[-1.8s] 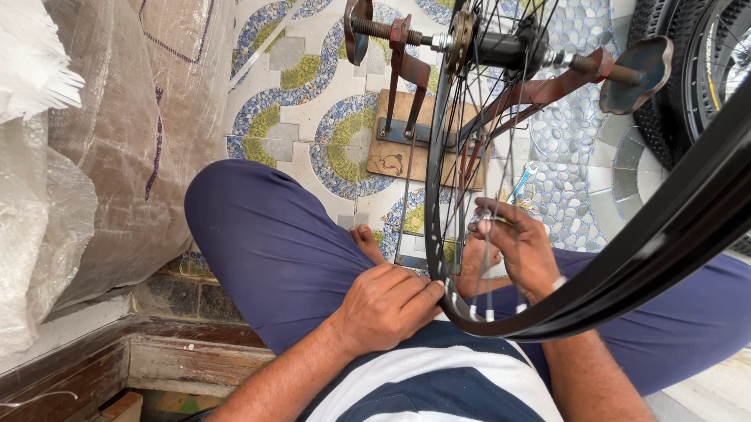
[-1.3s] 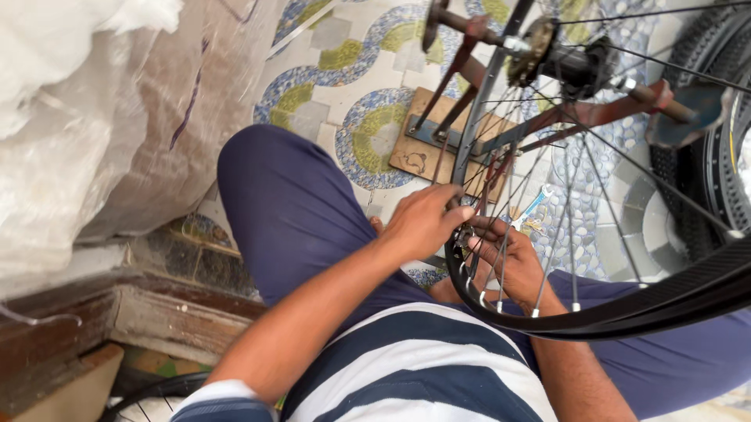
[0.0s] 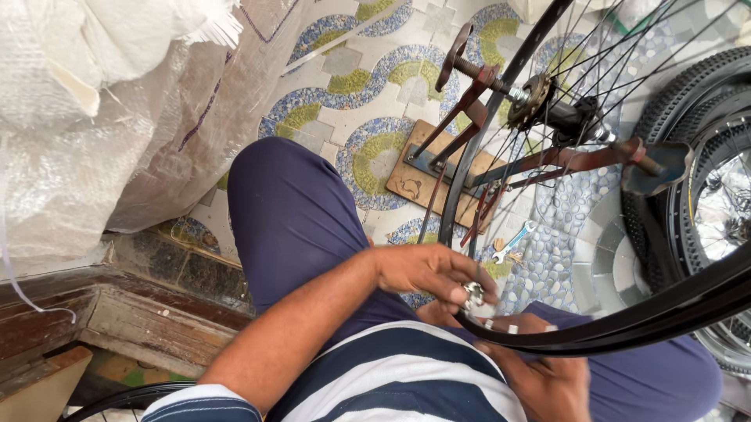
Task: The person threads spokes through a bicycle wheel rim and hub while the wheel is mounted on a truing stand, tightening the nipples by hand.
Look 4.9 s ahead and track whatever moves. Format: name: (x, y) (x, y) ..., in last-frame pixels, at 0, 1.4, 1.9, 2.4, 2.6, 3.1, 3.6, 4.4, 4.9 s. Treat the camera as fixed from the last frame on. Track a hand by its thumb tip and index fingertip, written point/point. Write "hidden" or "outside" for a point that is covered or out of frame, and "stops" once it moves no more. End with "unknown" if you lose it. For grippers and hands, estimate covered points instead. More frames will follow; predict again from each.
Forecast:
black spoked bicycle wheel with sprocket: (564, 117) (570, 112) (567, 110) (572, 117) (575, 120) (572, 119) (572, 120) (565, 123) (552, 129)
small round metal spoke wrench: (473, 294) (468, 269) (462, 265) (467, 248) (466, 250) (464, 255) (460, 259) hidden hidden
left hand: (468, 299)/(497, 292) (475, 282)/(470, 257) (465, 285)/(459, 259) (484, 240)/(479, 214) (484, 242)/(480, 210) (482, 238)/(478, 205) (482, 240)/(478, 210) (484, 250)/(472, 213) (486, 251)/(481, 216)
right hand: (480, 345)/(495, 329) (502, 344)/(514, 326) (503, 293)/(497, 280) (459, 254)/(457, 241) (468, 253)/(464, 238) (464, 261)/(464, 249) (466, 260)/(461, 254) (455, 261)/(460, 249) (453, 276)/(453, 259)

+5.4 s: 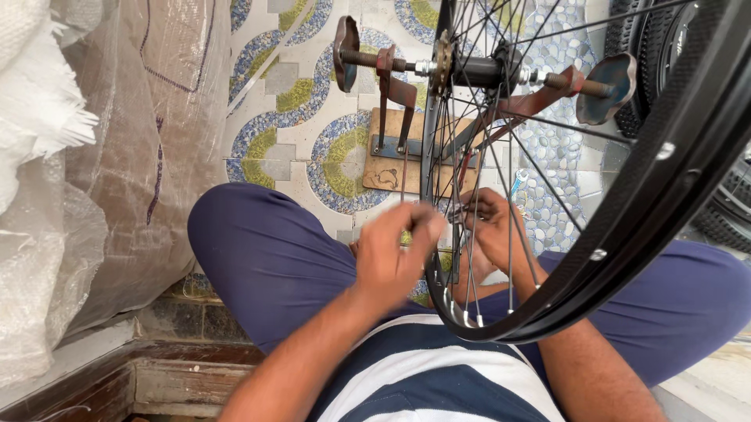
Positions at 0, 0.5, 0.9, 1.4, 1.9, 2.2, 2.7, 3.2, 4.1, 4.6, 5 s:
black spoked bicycle wheel with sprocket: (481, 71) (480, 70) (480, 71) (480, 69) (470, 68) (469, 70) (476, 69) (474, 68) (470, 68) (499, 55) (497, 55)
small round metal spoke wrench: (458, 215) (475, 215) (476, 215) (475, 214) (477, 247) (466, 245) (464, 255) (464, 254) (455, 243) (449, 236) (439, 230)
left hand: (437, 221)/(436, 216) (426, 300)/(427, 279) (427, 301)/(428, 280) (427, 301)/(428, 280) (456, 236)/(443, 171) (460, 286)/(499, 215) (404, 249)/(402, 241) (432, 315)/(430, 288) (438, 322)/(433, 297) (437, 209)/(429, 191) (436, 213)/(436, 205)
right hand: (464, 220)/(459, 201) (481, 216)/(482, 203) (481, 218)/(481, 203) (480, 217)/(481, 204) (479, 252)/(472, 242) (468, 255)/(463, 251) (464, 243)/(462, 235) (463, 248)/(456, 249) (470, 239)/(464, 234) (455, 241)/(451, 223) (435, 243)/(443, 232)

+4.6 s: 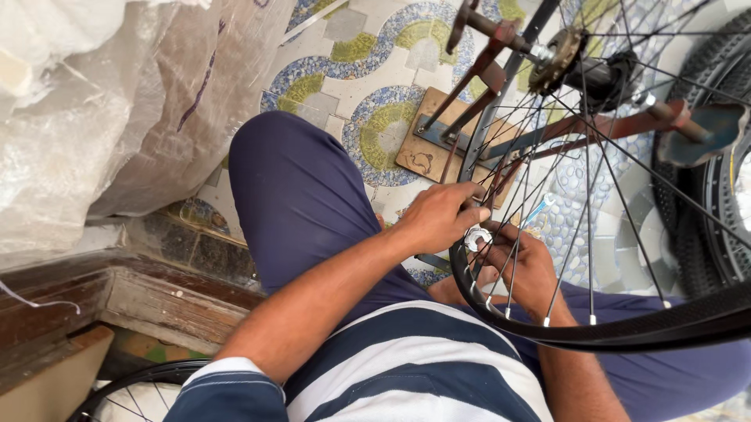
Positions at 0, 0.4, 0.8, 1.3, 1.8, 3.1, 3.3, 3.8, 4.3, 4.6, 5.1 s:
black spoked bicycle wheel with sprocket: (596, 75) (592, 74) (589, 70) (591, 70) (586, 69) (596, 70) (594, 69) (595, 71) (596, 72) (577, 77) (603, 71)
left hand: (485, 208)/(478, 189) (476, 212)/(476, 205) (469, 247)/(476, 227) (481, 248)/(467, 222) (485, 213)/(468, 190) (491, 217)/(483, 176) (490, 217)/(483, 176) (486, 203)/(480, 163) (484, 201)/(478, 160) (480, 200)/(476, 160) (508, 214)/(501, 202)
right hand: (482, 245)/(480, 227) (463, 241)/(471, 233) (478, 278)/(470, 255) (472, 286)/(470, 266) (474, 248)/(477, 236) (459, 222)/(477, 218) (457, 231)/(466, 219) (487, 250)/(483, 238) (474, 262)/(462, 232) (445, 273)/(465, 245) (479, 246)/(485, 232)

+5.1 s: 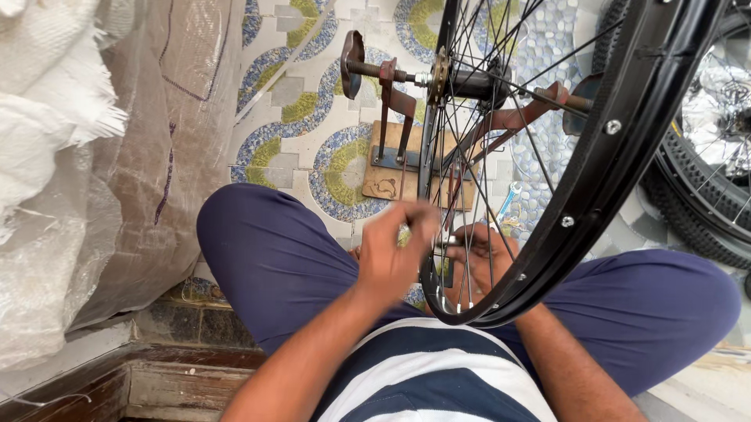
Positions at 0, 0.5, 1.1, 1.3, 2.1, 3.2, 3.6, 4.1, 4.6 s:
small round metal spoke wrench: (448, 244) (481, 237) (479, 238) (479, 238) (446, 250) (427, 240) (423, 242) (436, 233) (473, 234)
left hand: (435, 222)/(433, 212) (417, 312)/(417, 289) (421, 312)/(421, 290) (423, 313)/(421, 291) (425, 317)/(423, 296) (429, 320)/(427, 303) (428, 320)/(427, 304) (456, 348)/(444, 322) (421, 315)/(421, 290)
right hand: (450, 253)/(453, 239) (486, 240)/(479, 224) (486, 241)/(478, 224) (485, 242)/(478, 225) (451, 256)/(448, 236) (415, 248)/(435, 246) (418, 252)/(437, 245) (431, 240)/(438, 228) (476, 235)/(474, 221)

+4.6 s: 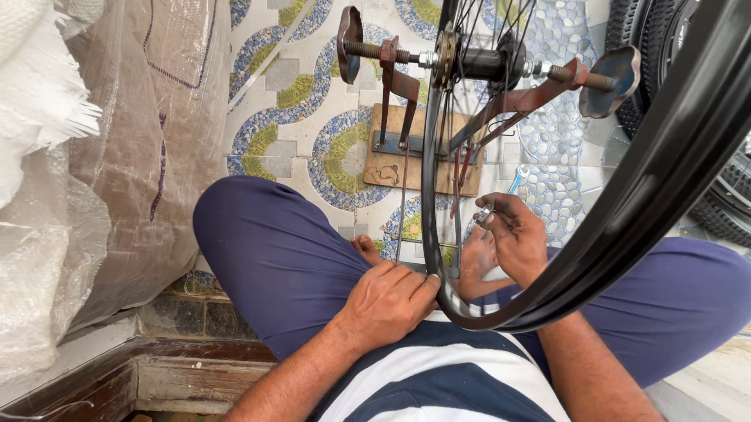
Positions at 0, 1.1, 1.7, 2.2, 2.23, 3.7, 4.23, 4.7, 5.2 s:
small round metal spoke wrench: (483, 216) (478, 218) (474, 218) (458, 224) (457, 226) (431, 230) (443, 229) (481, 201) (480, 201)
left hand: (433, 305)/(433, 279) (443, 320)/(438, 295) (437, 314)/(435, 292) (432, 307)/(432, 286) (433, 308)/(432, 286) (437, 311)/(435, 289) (448, 328)/(439, 296) (431, 306)/(429, 285) (431, 304)/(429, 281)
right hand: (487, 216)/(485, 201) (485, 219)/(478, 206) (484, 220)/(475, 201) (461, 233)/(459, 213) (460, 234)/(457, 214) (413, 237)/(439, 226) (440, 239)/(445, 228) (481, 207)/(485, 192) (480, 208)/(485, 193)

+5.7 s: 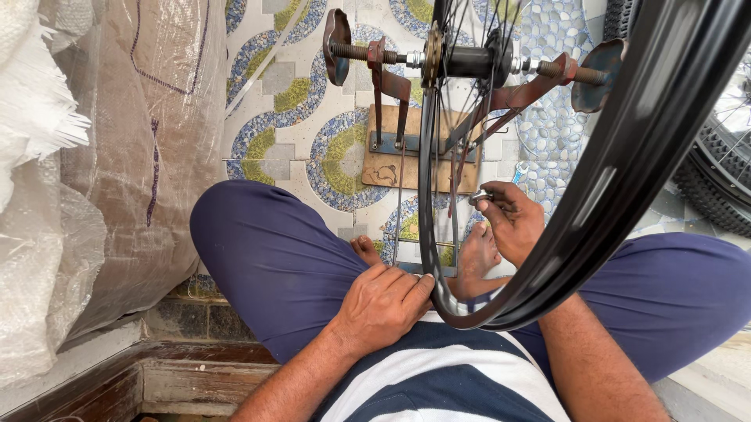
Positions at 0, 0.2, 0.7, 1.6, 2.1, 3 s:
black spoked bicycle wheel with sprocket: (469, 62) (470, 63) (471, 64) (491, 97) (479, 57) (471, 61)
small round metal spoke wrench: (481, 197) (481, 197) (480, 197) hidden hidden (449, 220)
left hand: (431, 303)/(428, 277) (431, 302)/(428, 277) (430, 304)/(428, 279) (406, 251)/(405, 241) (418, 136)/(410, 133) (380, 237)/(390, 237)
right hand: (482, 205)/(484, 189) (481, 204)/(483, 189) (481, 204)/(484, 189) (470, 228)/(469, 227) (470, 240)/(462, 228) (445, 257)/(455, 215)

